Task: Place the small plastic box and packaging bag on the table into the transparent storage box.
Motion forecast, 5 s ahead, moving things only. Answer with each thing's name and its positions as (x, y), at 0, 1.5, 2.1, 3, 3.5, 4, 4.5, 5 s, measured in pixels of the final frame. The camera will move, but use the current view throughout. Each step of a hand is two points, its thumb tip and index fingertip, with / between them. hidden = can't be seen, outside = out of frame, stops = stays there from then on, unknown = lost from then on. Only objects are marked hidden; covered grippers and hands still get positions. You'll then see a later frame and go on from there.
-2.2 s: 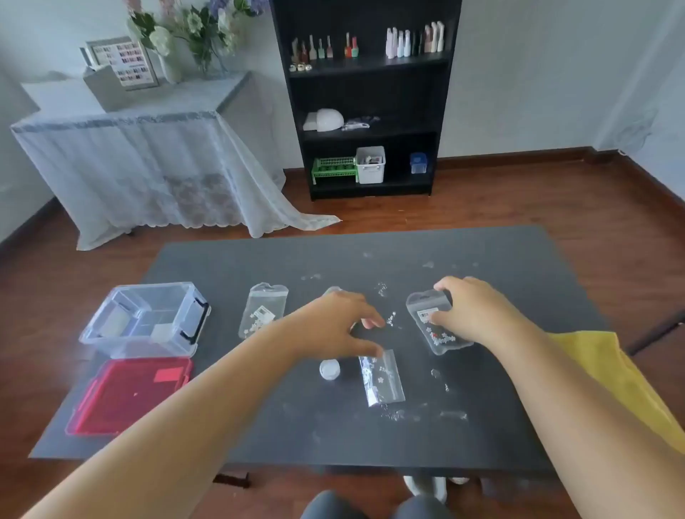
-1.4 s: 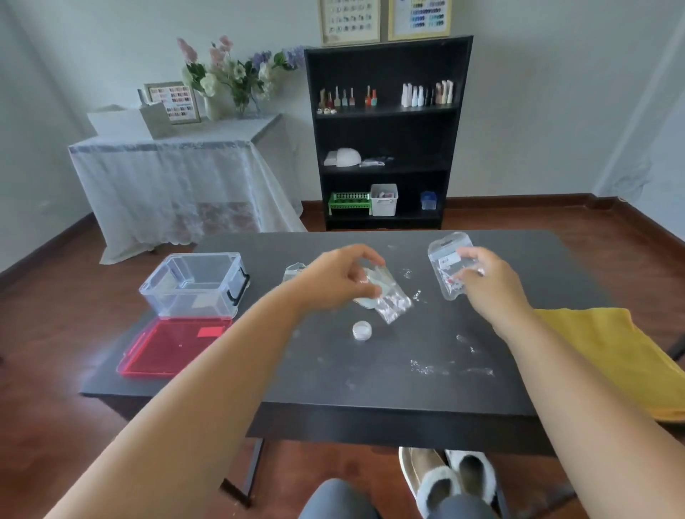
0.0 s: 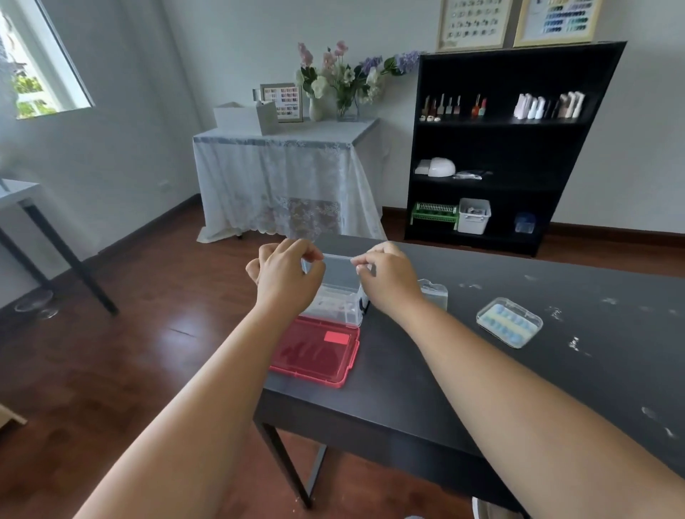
clear packaging pouch with white label: (433, 294) (340, 245) (324, 286) hidden hidden hidden hidden hidden
small plastic box of blue nail tips: (510, 322) (510, 322) (510, 322) (499, 320) (495, 317) (362, 254) (318, 276) hidden
left hand: (315, 258)/(320, 259) (322, 254)/(322, 231) (326, 268)/(331, 262) (316, 261)/(317, 246) (327, 271)/(313, 243) (336, 296)/(308, 247) (333, 304)/(306, 250) (332, 305)/(306, 249)
right hand: (364, 264)/(352, 263) (384, 273)/(382, 260) (337, 283)/(338, 276) (478, 316)/(489, 290) (490, 332)/(486, 300) (350, 271)/(354, 243) (305, 282)/(313, 270) (334, 281)/(316, 286)

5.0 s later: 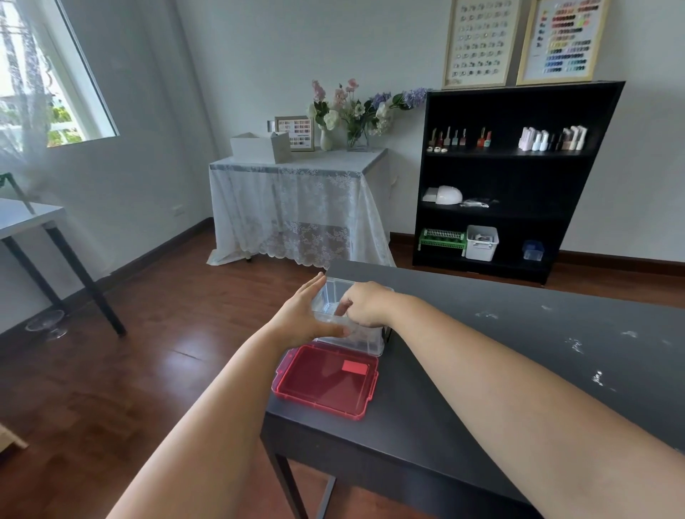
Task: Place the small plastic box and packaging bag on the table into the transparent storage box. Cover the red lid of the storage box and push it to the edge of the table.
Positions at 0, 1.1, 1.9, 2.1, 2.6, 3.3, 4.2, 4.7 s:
transparent storage box: (351, 321) (351, 321) (351, 321) (351, 321) (349, 329) (350, 332) (363, 297) (369, 279)
red lid: (326, 378) (329, 377) (349, 285) (349, 295) (352, 300) (354, 303) (364, 270) (370, 254)
left hand: (352, 333)/(325, 276) (284, 361)/(298, 354) (303, 279)/(309, 279) (311, 290)/(311, 287) (311, 300)/(316, 311) (311, 302)/(317, 290) (351, 278)/(352, 271) (359, 260)/(359, 255)
right hand: (352, 309)/(334, 313) (372, 378)/(377, 359) (378, 317)/(374, 292) (371, 324)/(372, 299) (375, 325)/(373, 310) (387, 314)/(398, 299) (378, 291)/(382, 273) (385, 272)/(388, 256)

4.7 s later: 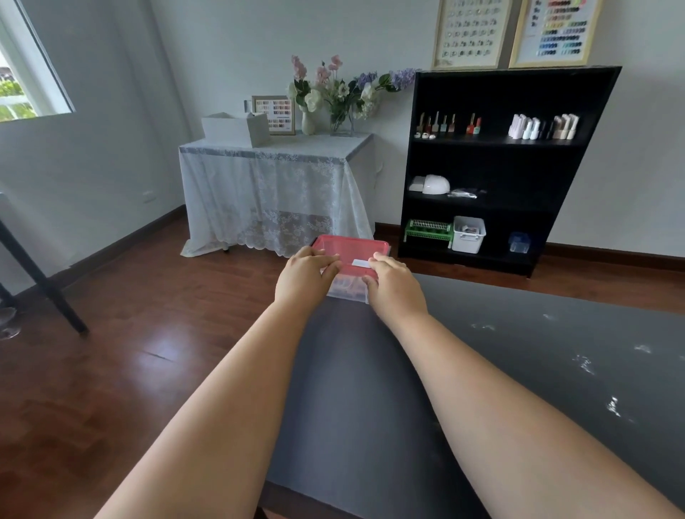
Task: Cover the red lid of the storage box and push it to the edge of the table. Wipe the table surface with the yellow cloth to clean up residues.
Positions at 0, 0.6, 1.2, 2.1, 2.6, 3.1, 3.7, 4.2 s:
yellow cloth: hidden hidden outside outside outside outside (664, 335) (617, 378)
left hand: (337, 262)/(337, 256) (371, 279)/(362, 251) (614, 446)/(606, 410) (590, 419)/(575, 392) (591, 421)/(576, 391) (590, 419)/(578, 387) (591, 416)/(581, 386) (434, 368)/(439, 344)
right hand: (367, 275)/(371, 257) (398, 296)/(395, 256) outside outside outside (658, 365)/(635, 337) (626, 309)/(617, 294) (570, 364)/(549, 336)

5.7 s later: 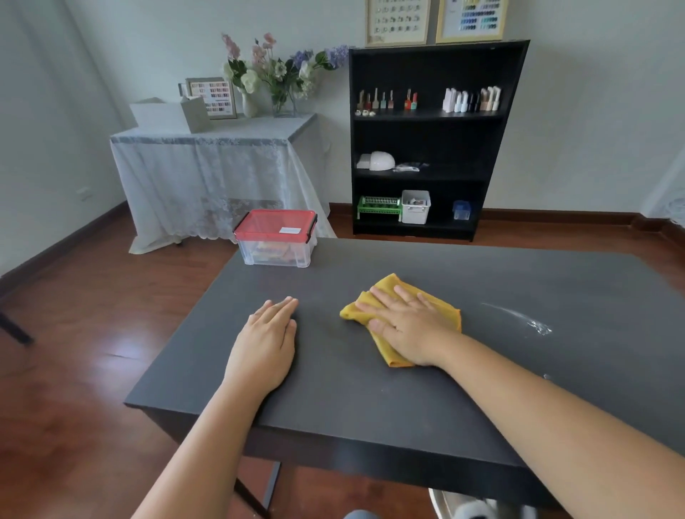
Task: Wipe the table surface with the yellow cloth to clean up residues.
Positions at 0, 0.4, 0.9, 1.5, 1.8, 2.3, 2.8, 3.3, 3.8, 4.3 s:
yellow cloth: (402, 320) (385, 375) (432, 384) (526, 384) (647, 387) (542, 357) (463, 331) (561, 331) outside outside
left hand: (290, 319)/(294, 298) (293, 329)/(299, 308) (365, 355)/(361, 322) (411, 358)/(400, 323) (414, 360)/(403, 326) (414, 358)/(404, 325) (414, 351)/(403, 318) (455, 350)/(444, 318) (519, 361)/(505, 329) (541, 365)/(524, 331)
right hand: (372, 317)/(357, 300) (347, 377)/(332, 350) (391, 373)/(380, 341) (483, 370)/(468, 338) (595, 362)/(574, 335) (505, 346)/(489, 319) (424, 327)/(416, 304) (519, 317)/(510, 295) (638, 345)/(621, 319) outside/(684, 338)

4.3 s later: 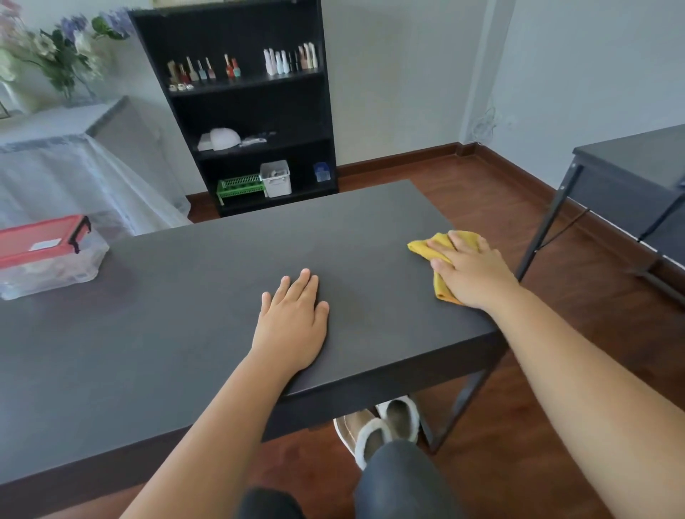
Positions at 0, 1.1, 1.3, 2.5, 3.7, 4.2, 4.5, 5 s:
yellow cloth: (449, 264) (404, 228) (407, 204) (442, 247) (401, 287) (225, 364) (256, 288) (183, 344)
left hand: (321, 298)/(312, 272) (298, 268)/(288, 245) (297, 269)/(287, 245) (297, 270)/(287, 246) (161, 362)/(151, 324) (120, 372)/(118, 336) (56, 392)/(53, 358) outside
right hand: (438, 256)/(430, 237) (379, 228)/(370, 216) (384, 197)/(383, 186) (416, 241)/(408, 224) (362, 283)/(357, 260) (178, 392)/(168, 354) (215, 296)/(210, 275) (160, 361)/(126, 349)

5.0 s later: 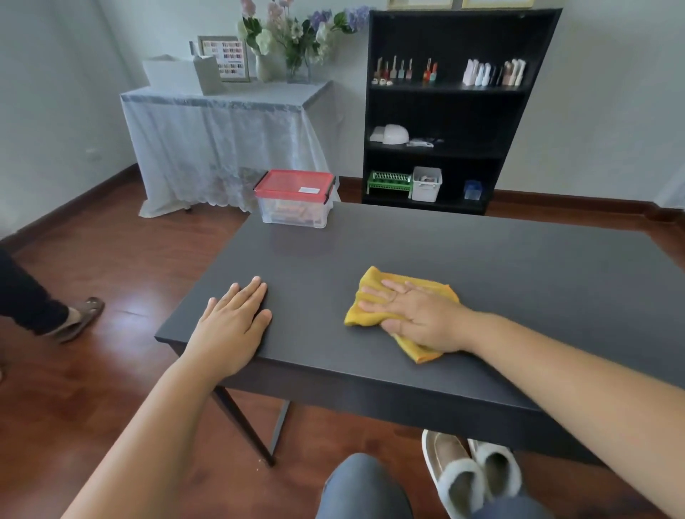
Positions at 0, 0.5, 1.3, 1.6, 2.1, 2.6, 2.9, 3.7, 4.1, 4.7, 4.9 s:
yellow cloth: (405, 312) (292, 309) (329, 304) (364, 256) (387, 231) (513, 255) (431, 277) (451, 325) (439, 330) (553, 364) outside
left hand: (265, 308)/(263, 280) (230, 306)/(230, 280) (254, 291)/(256, 269) (314, 276)/(314, 254) (336, 265)/(332, 242) (365, 269)/(357, 245) (366, 276)/(359, 252) (354, 309)/(354, 280) (356, 311)/(353, 283) (458, 333)/(442, 296) (464, 332)/(448, 293)
right hand: (382, 319)/(359, 297) (259, 316)/(245, 292) (298, 306)/(285, 284) (338, 255)/(329, 239) (365, 224)/(360, 211) (485, 241)/(488, 227) (399, 269)/(400, 248) (421, 325)/(398, 309) (402, 328)/(385, 305) (513, 353)/(496, 321) (634, 359)/(625, 325)

